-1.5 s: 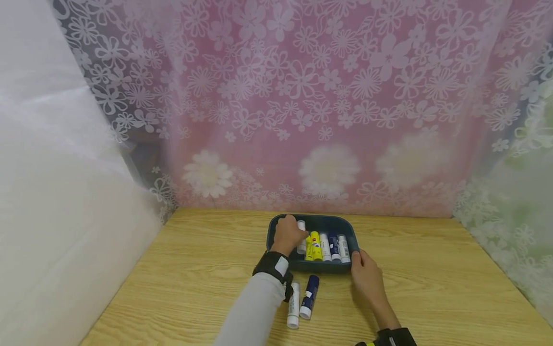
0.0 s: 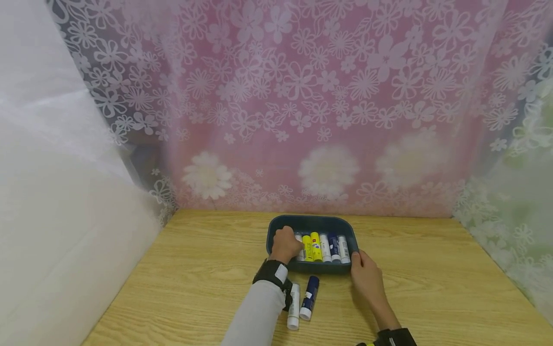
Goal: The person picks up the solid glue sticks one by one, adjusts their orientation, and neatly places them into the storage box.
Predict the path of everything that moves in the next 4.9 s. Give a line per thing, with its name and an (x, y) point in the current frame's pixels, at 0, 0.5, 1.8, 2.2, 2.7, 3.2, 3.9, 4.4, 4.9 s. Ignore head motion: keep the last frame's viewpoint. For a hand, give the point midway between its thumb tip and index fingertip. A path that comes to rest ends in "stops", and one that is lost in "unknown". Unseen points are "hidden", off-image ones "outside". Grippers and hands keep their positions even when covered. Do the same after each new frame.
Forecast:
left hand: (302, 244) (301, 244) (296, 240) (296, 237) (300, 229) (308, 226) (306, 253) (305, 278) (300, 292)

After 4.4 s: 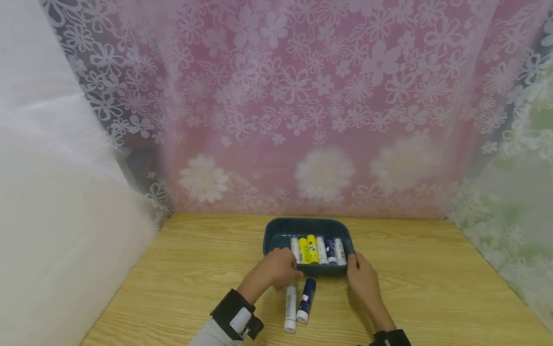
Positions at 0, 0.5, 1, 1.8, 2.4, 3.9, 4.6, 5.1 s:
white glue stick: (290, 309) (290, 309) (290, 309) (289, 303) (285, 297) (284, 296) (283, 286) (289, 271)
left hand: (302, 279) (297, 294) (293, 300) (292, 297) (290, 293) (288, 292) (289, 285) (296, 272)

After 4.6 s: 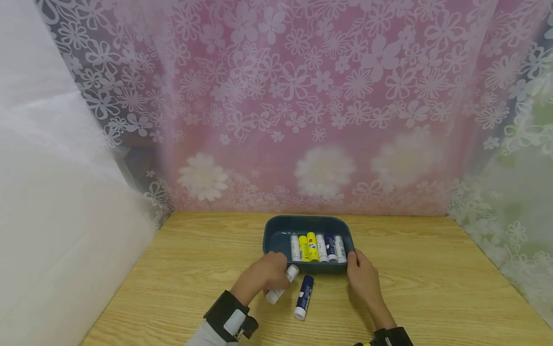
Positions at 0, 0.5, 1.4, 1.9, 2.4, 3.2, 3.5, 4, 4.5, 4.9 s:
white glue stick: (283, 284) (289, 270) (287, 234) (288, 240) (290, 245) (289, 246) stops
left hand: (288, 284) (296, 271) (294, 234) (292, 239) stops

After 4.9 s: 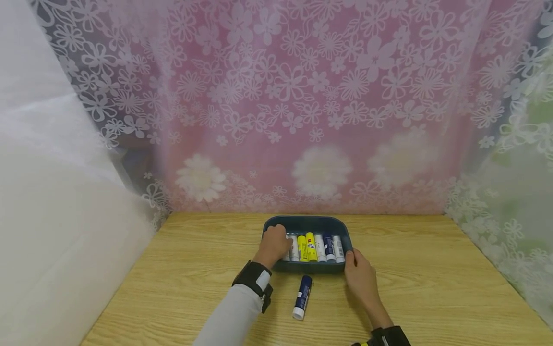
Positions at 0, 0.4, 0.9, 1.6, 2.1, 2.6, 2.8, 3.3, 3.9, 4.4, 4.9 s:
left hand: (292, 241) (298, 238) (303, 238) (308, 245) (310, 261) (310, 284) (310, 289) stops

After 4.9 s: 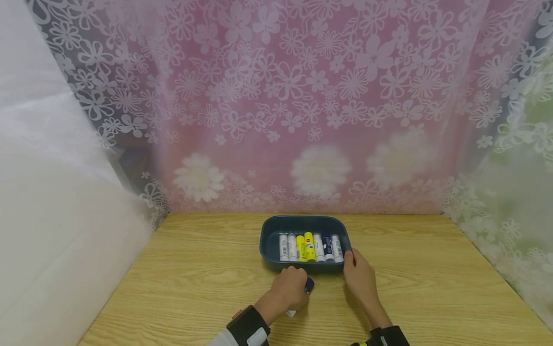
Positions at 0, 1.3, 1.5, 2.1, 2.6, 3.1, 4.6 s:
dark blue glue stick: (303, 294) (304, 294) (305, 294) (307, 288) (312, 272) (310, 244) (278, 235)
left hand: (308, 291) (307, 293) (308, 293) (311, 286) (316, 272) (313, 246) (283, 234)

